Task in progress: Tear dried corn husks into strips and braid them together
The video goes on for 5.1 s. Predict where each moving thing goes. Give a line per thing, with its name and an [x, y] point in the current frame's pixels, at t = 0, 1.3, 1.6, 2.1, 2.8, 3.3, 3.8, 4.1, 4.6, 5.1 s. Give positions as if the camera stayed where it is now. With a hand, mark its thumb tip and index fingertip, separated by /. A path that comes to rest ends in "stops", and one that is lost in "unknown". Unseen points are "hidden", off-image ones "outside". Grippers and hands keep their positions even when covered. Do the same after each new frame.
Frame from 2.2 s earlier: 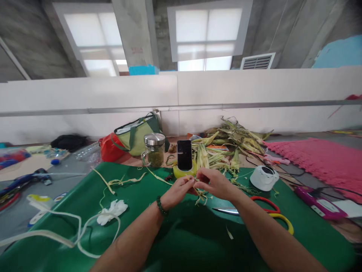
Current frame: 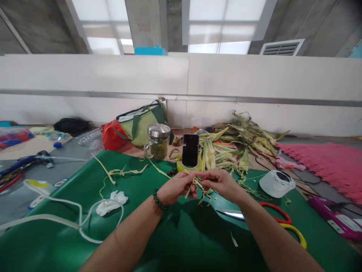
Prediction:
small corn husk braid: [196, 181] [197, 181] [196, 177] [198, 179] [194, 177] [197, 175] [200, 178] [203, 182] [205, 185] [202, 181]
left hand: [199, 172]/[205, 177] [200, 171]/[206, 177] [196, 167]/[204, 174] [198, 174]/[204, 174] [192, 169]/[196, 174] [201, 178]/[200, 166] [202, 177]/[203, 185] [205, 183]/[206, 192] [209, 185]/[205, 200] [198, 177]/[203, 171]
right hand: [198, 184]/[202, 186] [197, 182]/[194, 185] [200, 179]/[202, 188] [201, 177]/[205, 186] [203, 181]/[206, 187] [199, 176]/[201, 185] [200, 183]/[204, 180] [204, 178]/[208, 187] [207, 176]/[213, 185] [204, 176]/[208, 184]

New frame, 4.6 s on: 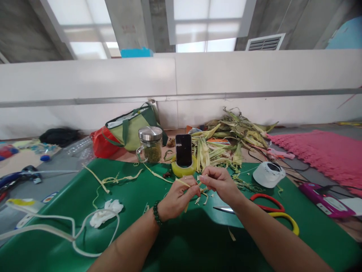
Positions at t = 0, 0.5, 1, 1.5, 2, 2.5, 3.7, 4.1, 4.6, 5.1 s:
small corn husk braid: [199, 184] [195, 181] [195, 179] [191, 176] [189, 175] [193, 180] [190, 180] [193, 186] [196, 184] [194, 181]
left hand: [201, 184]/[199, 200] [192, 177]/[197, 171] [193, 176]/[198, 179] [192, 173]/[200, 175] [193, 174]/[196, 176] [192, 177]/[193, 184] [190, 173]/[192, 183] [198, 184]/[200, 193] [198, 181]/[202, 188] [199, 184]/[201, 181]
right hand: [199, 176]/[207, 184] [196, 176]/[202, 184] [199, 169]/[202, 176] [191, 179]/[193, 179] [191, 178]/[193, 184] [196, 180]/[201, 188] [195, 181]/[198, 189] [194, 179]/[200, 186] [200, 171]/[206, 181] [207, 165]/[205, 176]

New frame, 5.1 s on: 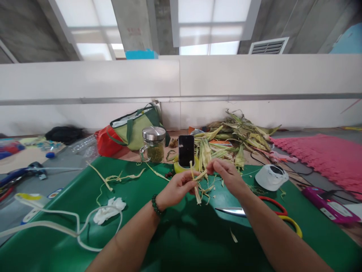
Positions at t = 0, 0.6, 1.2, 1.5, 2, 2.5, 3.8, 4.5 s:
left hand: [202, 183]/[204, 182] [200, 182]/[198, 180] [200, 188]/[200, 191] [200, 188]/[197, 195] [200, 182]/[206, 182] [203, 181]/[204, 184] [203, 182]/[201, 180] [196, 172]/[194, 172]
right hand: [210, 165]/[207, 176] [197, 181]/[197, 182] [198, 182]/[200, 184] [195, 187]/[197, 195] [198, 182]/[197, 186] [199, 175]/[202, 181] [196, 179]/[197, 185] [196, 182]/[200, 191]

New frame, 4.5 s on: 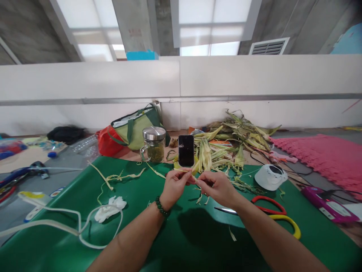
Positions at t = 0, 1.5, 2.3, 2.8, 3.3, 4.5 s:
small corn husk braid: [193, 177] [201, 183] [199, 180] stops
left hand: [196, 171]/[194, 171] [208, 185]/[205, 192] [205, 182]/[203, 193] [204, 180]/[201, 195] [204, 182]/[201, 198] [201, 179]/[194, 192]
right hand: [196, 181]/[200, 190] [200, 172]/[207, 179] [199, 176]/[201, 181] [201, 179]/[196, 178] [200, 180]/[200, 183] [202, 178]/[200, 177]

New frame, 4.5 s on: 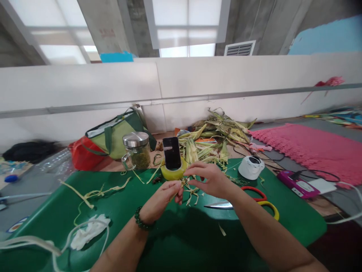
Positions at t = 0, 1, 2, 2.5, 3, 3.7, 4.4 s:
left hand: [185, 182]/[180, 197] [185, 183]/[187, 184] [181, 176]/[181, 185] [181, 178]/[180, 183] [182, 182]/[188, 178] [189, 187]/[191, 200] [184, 179]/[184, 183]
right hand: [187, 181]/[185, 179] [187, 186]/[188, 189] [183, 184]/[182, 181] [182, 185]/[180, 185] [180, 182]/[175, 179] [182, 176]/[188, 180] [183, 182]/[184, 189]

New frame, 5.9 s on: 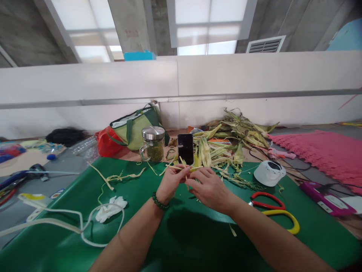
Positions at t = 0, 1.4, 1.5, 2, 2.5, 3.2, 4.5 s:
small corn husk braid: [186, 172] [191, 175] [193, 174] [195, 178] [198, 179] [193, 178] [198, 181]
left hand: [194, 169]/[192, 170] [192, 171]/[189, 185] [195, 173]/[193, 183] [202, 180]/[197, 188] [201, 177]/[199, 182] [197, 172]/[192, 187] [202, 183]/[200, 194]
right hand: [191, 183]/[187, 184] [196, 177]/[205, 188] [198, 174]/[206, 185] [196, 175]/[198, 174] [201, 169]/[207, 177] [194, 181]/[201, 191] [197, 179]/[196, 183]

